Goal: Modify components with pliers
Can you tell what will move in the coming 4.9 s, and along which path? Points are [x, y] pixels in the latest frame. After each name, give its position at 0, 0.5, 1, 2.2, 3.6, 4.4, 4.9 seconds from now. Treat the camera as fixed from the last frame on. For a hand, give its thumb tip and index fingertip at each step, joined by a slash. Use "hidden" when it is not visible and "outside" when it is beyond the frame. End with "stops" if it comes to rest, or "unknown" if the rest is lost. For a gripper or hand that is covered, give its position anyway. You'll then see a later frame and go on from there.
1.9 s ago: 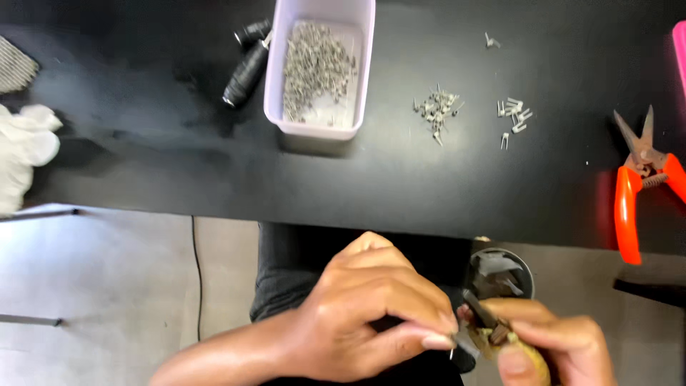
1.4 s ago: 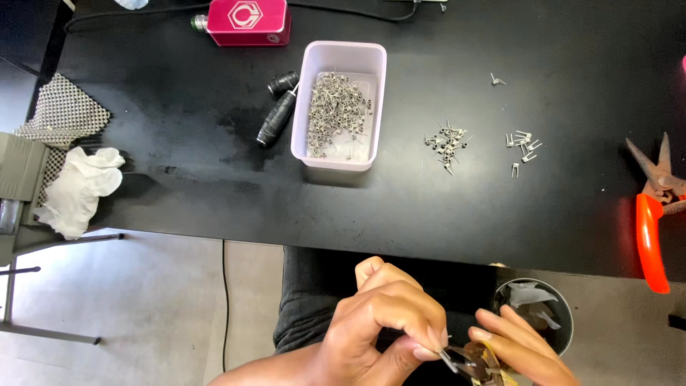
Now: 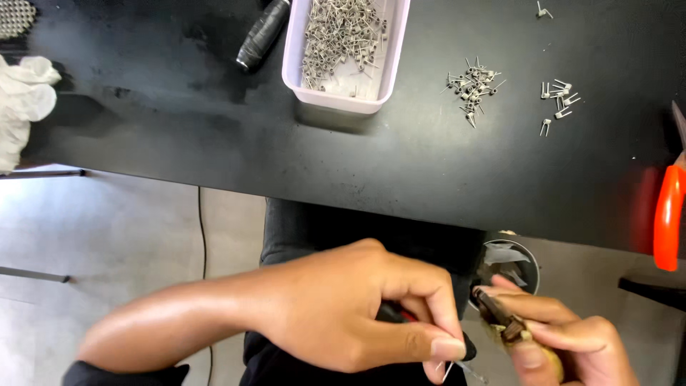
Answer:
pliers with yellow wrapped handles: [517, 335] [497, 343] [483, 324] [497, 350] outside outside outside
small red and black screwdriver: [407, 316] [418, 270] [421, 259] [418, 289] [425, 312] [424, 311] [417, 318]
small two-legged wire coil: [449, 367] [482, 290] [492, 277] hidden [462, 368] [468, 349] [458, 341]
left hand: [457, 344]/[443, 351] [469, 285]/[466, 295] [467, 264]/[463, 273] [466, 310]/[460, 312] [454, 369]/[467, 364] [452, 371]/[484, 348] [441, 361]/[466, 358]
right hand: [533, 344]/[534, 335] [524, 363]/[528, 349] [509, 353]/[522, 336] [527, 374]/[530, 349] [482, 377]/[484, 366] [487, 376]/[523, 365] [451, 371]/[496, 360]

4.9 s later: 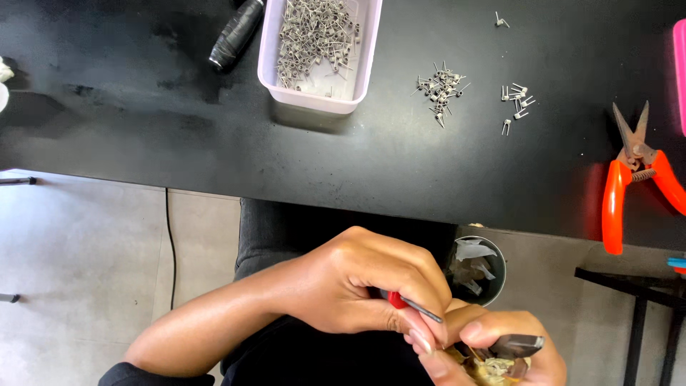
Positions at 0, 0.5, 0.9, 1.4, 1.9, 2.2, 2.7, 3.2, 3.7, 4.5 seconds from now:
pliers with yellow wrapped handles: [497, 362] [474, 287] [424, 288] [423, 307] [423, 307] [423, 307] [423, 307] [423, 307] [408, 282] [472, 288]
small red and black screwdriver: [397, 299] [364, 304] [369, 244] [375, 171] [364, 181] [392, 199] [410, 277] [404, 268] [458, 229] [387, 234]
small two-legged wire coil: [434, 323] [424, 316] [482, 180] [547, 29] stops
small two-legged wire coil: [501, 21] [501, 21] [501, 21] [501, 21] [470, 110] [443, 185] [488, 271] [456, 273] [448, 235] [446, 227]
left hand: [420, 335]/[443, 333] [420, 327]/[425, 309] [482, 206]/[497, 208] [417, 167]/[430, 145] [396, 178]/[410, 166] [427, 217]/[417, 184] [433, 283]/[440, 277] [448, 277]/[439, 261] [438, 231]/[434, 238] [435, 227]/[440, 230]
right hand: [429, 351]/[469, 336] [434, 283]/[451, 258] [401, 277]/[415, 249] [514, 111]/[501, 100] [503, 17]/[506, 30] [478, 190]/[462, 201] [498, 263]/[470, 272] [484, 278]/[450, 266] [399, 295]/[409, 260] [475, 296]/[493, 294]

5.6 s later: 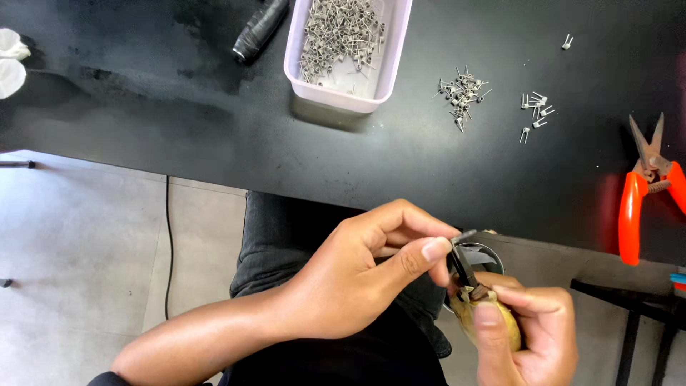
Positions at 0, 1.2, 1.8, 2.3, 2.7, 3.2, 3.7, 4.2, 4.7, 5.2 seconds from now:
small red and black screwdriver: [463, 236] [456, 239] [463, 241] [461, 228] [465, 232] [453, 233] [414, 259] [413, 269] [420, 253] [419, 251]
small two-legged wire coil: [452, 243] [446, 248] [451, 248] [449, 232] [454, 238] [442, 238] [454, 258] [445, 252] [459, 253] [463, 252]
left hand: [440, 246]/[455, 242] [434, 241]/[445, 249] [438, 243]/[454, 247] [446, 229]/[445, 218] [450, 239]/[450, 221] [419, 227]/[436, 232] [442, 268]/[441, 231] [431, 245]/[455, 260] [451, 277]/[457, 235] [445, 267]/[452, 262]
right hand: [486, 304]/[500, 300] [482, 320]/[489, 315] [467, 314]/[492, 308] [460, 312]/[489, 318] [466, 320]/[493, 325] [466, 315]/[487, 323] [476, 325]/[498, 318] [470, 312]/[491, 307] [475, 317]/[498, 313] [478, 313]/[502, 315]

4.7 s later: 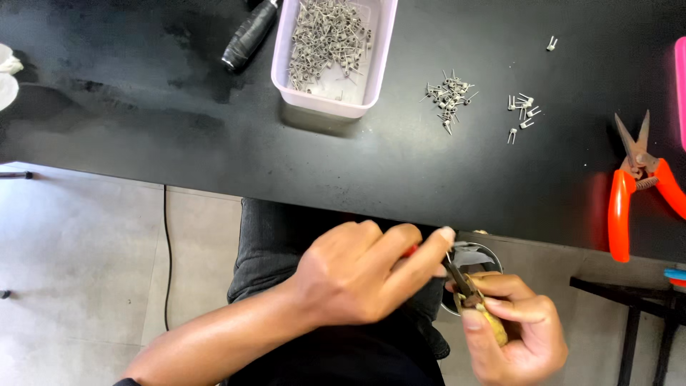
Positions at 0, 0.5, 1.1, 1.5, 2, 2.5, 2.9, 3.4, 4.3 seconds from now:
pliers with yellow wrapped handles: [476, 303] [477, 301] [475, 298] [475, 300] [485, 315] [481, 319] [490, 327] [475, 340] [481, 334]
small red and black screwdriver: [411, 251] [411, 249] [411, 247] [467, 243] [412, 248] [408, 259] [405, 269] [473, 345] [452, 322]
small two-legged wire coil: [449, 250] [453, 249] [455, 243] [454, 242] [462, 253] [461, 255] [455, 279] [462, 338] [447, 317]
left hand: [441, 274]/[447, 233] [435, 265]/[443, 259] [440, 252]/[439, 216] [434, 246]/[456, 240] [453, 249]/[452, 250] [438, 256]/[448, 256] [442, 280]/[441, 272] [453, 324]/[451, 315] [439, 306]/[445, 310]
right hand: [469, 314]/[491, 310] [472, 309]/[496, 311] [471, 306]/[495, 306] [469, 309]/[494, 313] [485, 325]/[505, 326] [488, 325]/[505, 330] [503, 339]/[514, 334] [480, 354]/[453, 313] [503, 341]/[473, 329]

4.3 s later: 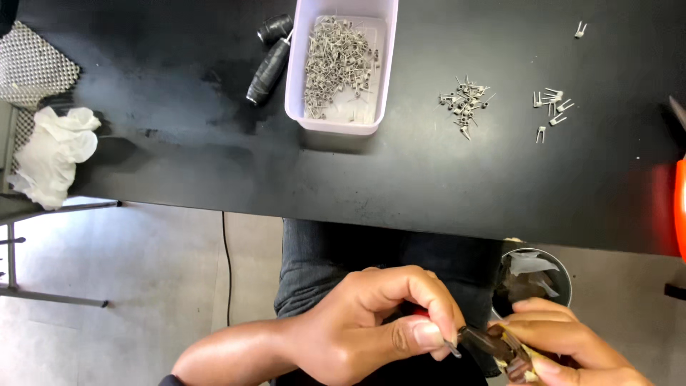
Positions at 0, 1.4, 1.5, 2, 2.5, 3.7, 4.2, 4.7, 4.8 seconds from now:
pliers with yellow wrapped handles: [514, 359] [512, 346] [508, 342] [505, 338] [510, 342] hidden outside outside outside
small red and black screwdriver: [452, 348] [417, 276] [416, 270] [412, 268] [418, 280] [411, 318] [402, 324] [408, 334] [406, 327]
small two-legged wire coil: [447, 343] hidden hidden [473, 277] hidden [463, 369] [453, 376] [455, 368] [455, 367]
left hand: [437, 332]/[447, 336] [457, 280]/[453, 286] [457, 270]/[457, 279] [459, 264]/[459, 272] [464, 282]/[455, 292] [409, 379]/[429, 352] [435, 369]/[442, 353] [432, 372]/[458, 373] [430, 371]/[465, 360]
right hand: [540, 368]/[505, 353] [515, 365]/[535, 358] [502, 359]/[530, 360] [500, 348]/[522, 352] [511, 352]/[537, 348] [467, 381]/[477, 371] outside/[521, 382] outside [479, 385]/[500, 376]

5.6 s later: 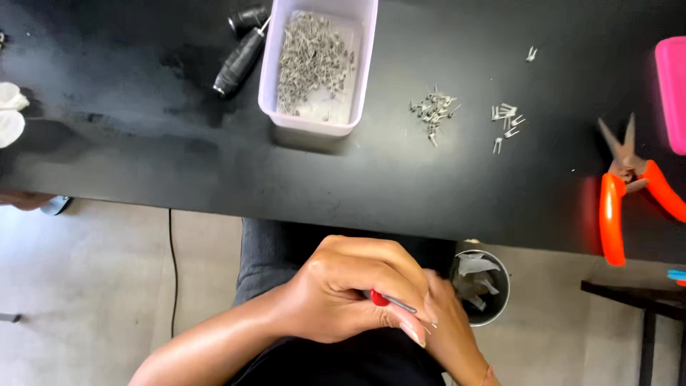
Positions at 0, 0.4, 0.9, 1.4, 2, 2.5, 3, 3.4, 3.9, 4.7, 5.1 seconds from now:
pliers with yellow wrapped handles: [438, 323] [423, 309] stops
small red and black screwdriver: [379, 297] [393, 287] [415, 202] [357, 228] [369, 251] [378, 269] [379, 300] [384, 311] [378, 317] [373, 295] [375, 295]
orange-handled snips: [628, 175] [628, 175] [603, 174] stops
small two-legged wire coil: [430, 327] [451, 303] [432, 237] [421, 196] [421, 196] [502, 129] hidden hidden hidden hidden hidden
small two-legged wire coil: hidden hidden hidden hidden hidden hidden hidden [436, 175] [419, 193] [447, 291] [429, 299]
small two-legged wire coil: hidden hidden hidden hidden hidden hidden hidden [438, 166] [425, 175] stops
left hand: [419, 324]/[429, 313] [448, 297]/[450, 296] [432, 205]/[435, 207] [397, 218]/[409, 199] [403, 256]/[409, 269] [404, 263]/[417, 275] [406, 297]/[418, 296] [414, 310]/[429, 305] [412, 310]/[426, 310] [402, 290]/[416, 290] [413, 298]/[406, 287]
right hand: [390, 304]/[397, 280] [628, 199]/outside [580, 190]/[637, 154] [464, 218]/[454, 208] [440, 223]/[430, 212] [455, 154]/[457, 138] [444, 150]/[435, 141] [450, 190]/[448, 177] [447, 206]/[449, 204] [454, 292]/[449, 281] [443, 296]/[431, 289]

